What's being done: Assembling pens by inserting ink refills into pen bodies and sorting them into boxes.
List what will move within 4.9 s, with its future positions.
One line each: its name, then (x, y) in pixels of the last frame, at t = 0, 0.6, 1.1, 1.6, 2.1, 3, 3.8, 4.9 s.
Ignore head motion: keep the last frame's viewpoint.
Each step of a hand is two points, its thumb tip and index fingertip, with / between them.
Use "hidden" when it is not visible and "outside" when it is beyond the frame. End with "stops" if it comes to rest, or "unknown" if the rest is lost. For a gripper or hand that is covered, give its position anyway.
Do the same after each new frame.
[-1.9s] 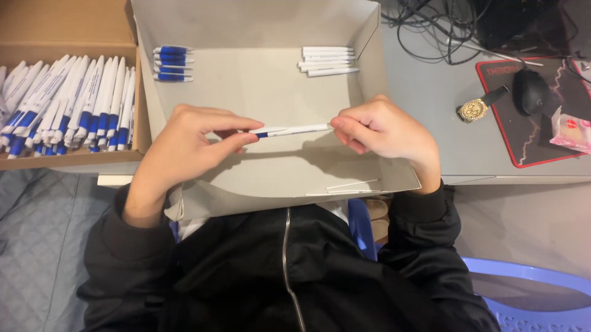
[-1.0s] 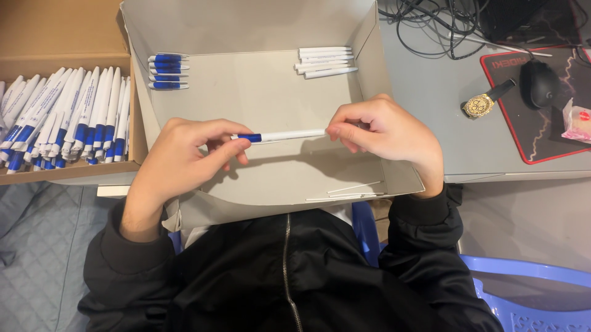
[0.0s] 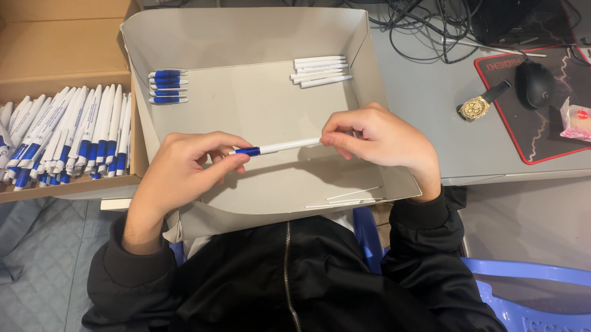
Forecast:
left hand: (241, 156)/(250, 150) (243, 161)/(251, 146) (242, 156)/(252, 148) (245, 159)/(253, 149) (246, 160)/(256, 144) (248, 172)/(256, 150) (245, 154)/(261, 154) (239, 138)/(233, 174)
right hand: (329, 137)/(327, 149) (328, 136)/(326, 148) (327, 145)/(324, 144) (330, 139)/(323, 150) (328, 144)/(323, 144) (328, 144)/(321, 149) (324, 149)/(313, 158) (325, 142)/(310, 142)

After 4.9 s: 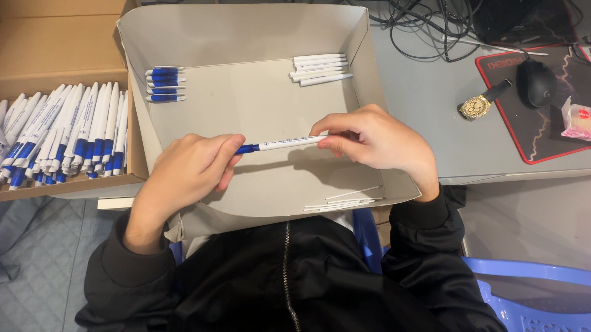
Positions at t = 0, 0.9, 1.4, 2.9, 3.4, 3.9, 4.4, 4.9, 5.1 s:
white pen barrel: (295, 141) (296, 142) (299, 131) (305, 115) (304, 117) (302, 124) (301, 130) (303, 132) (320, 139)
blue pen top with white clip: (245, 148) (244, 147) (237, 139) (193, 189) (186, 110) (165, 70) (166, 74) (167, 79) (167, 79)
left hand: (237, 137)/(231, 173) (241, 153)/(257, 147) (237, 146)/(249, 139) (169, 189)/(192, 201) (157, 107)/(168, 113) (134, 59)/(144, 67) (151, 70)/(158, 79) (276, 137)/(233, 143) (286, 149)/(252, 155)
right hand: (324, 141)/(309, 141) (326, 141)/(313, 146) (328, 132)/(316, 135) (334, 123)/(331, 133) (334, 125)/(327, 132) (330, 130)/(325, 138) (329, 134)/(323, 136) (328, 134)/(323, 139) (322, 148)/(313, 139)

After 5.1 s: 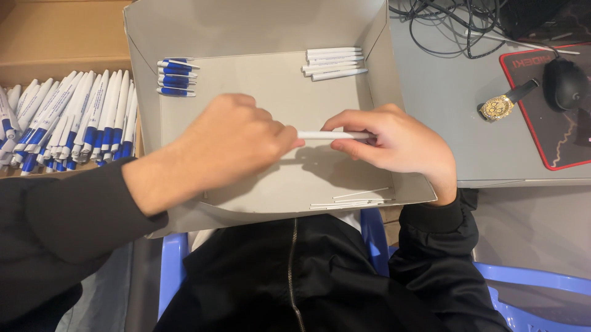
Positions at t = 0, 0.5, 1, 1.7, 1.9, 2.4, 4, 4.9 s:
white pen barrel: (332, 136) (335, 132) (337, 130) (321, 163) (321, 160) (345, 158) (331, 63) (335, 54)
thin white ink refill: hidden (298, 139) (276, 140) (237, 117) (238, 119) (259, 123) hidden hidden
left hand: (297, 145)/(262, 149) (236, 137)/(228, 155) (192, 135)/(195, 157) (168, 122)/(163, 141) (165, 122)/(162, 142) (187, 122)/(191, 135) (313, 184)/(303, 177) (187, 194)/(196, 198)
right hand: (335, 145)/(326, 135) (342, 132)/(329, 132) (345, 129)/(331, 130) (331, 168)/(311, 164) (334, 161)/(313, 158) (353, 163)/(365, 163) (339, 62)/(344, 70) (351, 54)/(351, 51)

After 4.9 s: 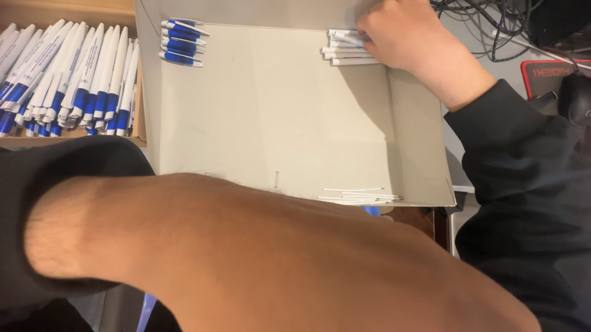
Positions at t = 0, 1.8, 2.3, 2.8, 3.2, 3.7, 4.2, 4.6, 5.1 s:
white pen barrel: (356, 40) (361, 53) stops
white pen barrel: hidden hidden hidden hidden (319, 138) (314, 149) (320, 131) (319, 135) (318, 137)
blue pen top with white clip: hidden hidden hidden hidden hidden (261, 155) (265, 131) (265, 135) (265, 139)
right hand: (373, 41)/(374, 38) (359, 155)/(354, 146) (354, 163)/(357, 150) (355, 154)/(347, 144) (341, 146)/(331, 135) (357, 142)/(352, 157) (358, 134)/(359, 151) (363, 130)/(374, 163) (365, 130)/(366, 154)

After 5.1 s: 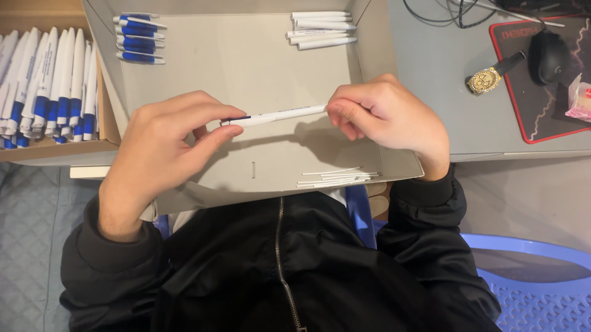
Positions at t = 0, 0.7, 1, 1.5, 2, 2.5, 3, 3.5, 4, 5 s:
left hand: (236, 129)/(243, 120) (234, 123)/(243, 122) (232, 118)/(241, 132) (233, 125)/(241, 110) (234, 122)/(242, 116) (237, 126)/(242, 121) (240, 135)/(242, 115) (239, 130)/(247, 122) (233, 123)/(244, 136) (237, 127)/(244, 134)
right hand: (336, 102)/(342, 127) (341, 104)/(349, 127) (335, 106)/(350, 130) (333, 100)/(336, 124) (327, 108)/(335, 117) (335, 101)/(344, 127) (335, 100)/(342, 126) (334, 101)/(339, 127) (328, 110)/(331, 113) (327, 114)/(333, 117)

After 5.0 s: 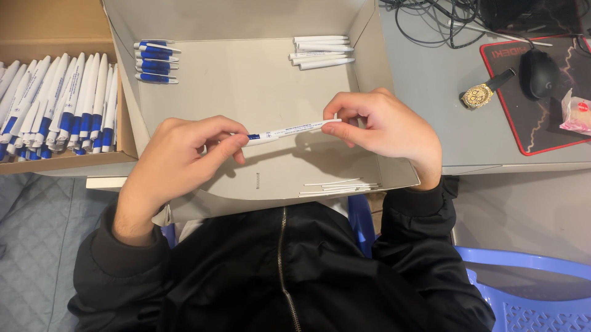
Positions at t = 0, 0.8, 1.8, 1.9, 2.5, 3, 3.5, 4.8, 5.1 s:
blue pen top with white clip: (248, 139) (246, 140) (246, 140) (245, 139) (246, 149) (244, 141) (243, 140) (206, 129) (188, 165)
left hand: (242, 139)/(248, 146) (246, 148)/(252, 143) (249, 151)/(254, 140) (249, 152)/(254, 141) (255, 169)/(257, 138) (249, 150)/(255, 144) (247, 146)/(258, 141) (193, 136)/(213, 133) (162, 166)/(162, 187)
right hand: (325, 127)/(332, 130) (331, 123)/(330, 138) (331, 124)/(334, 144) (329, 128)/(330, 141) (325, 133)/(331, 135) (327, 131)/(330, 139) (323, 137)/(313, 139) (327, 131)/(322, 138) (326, 132)/(320, 138)

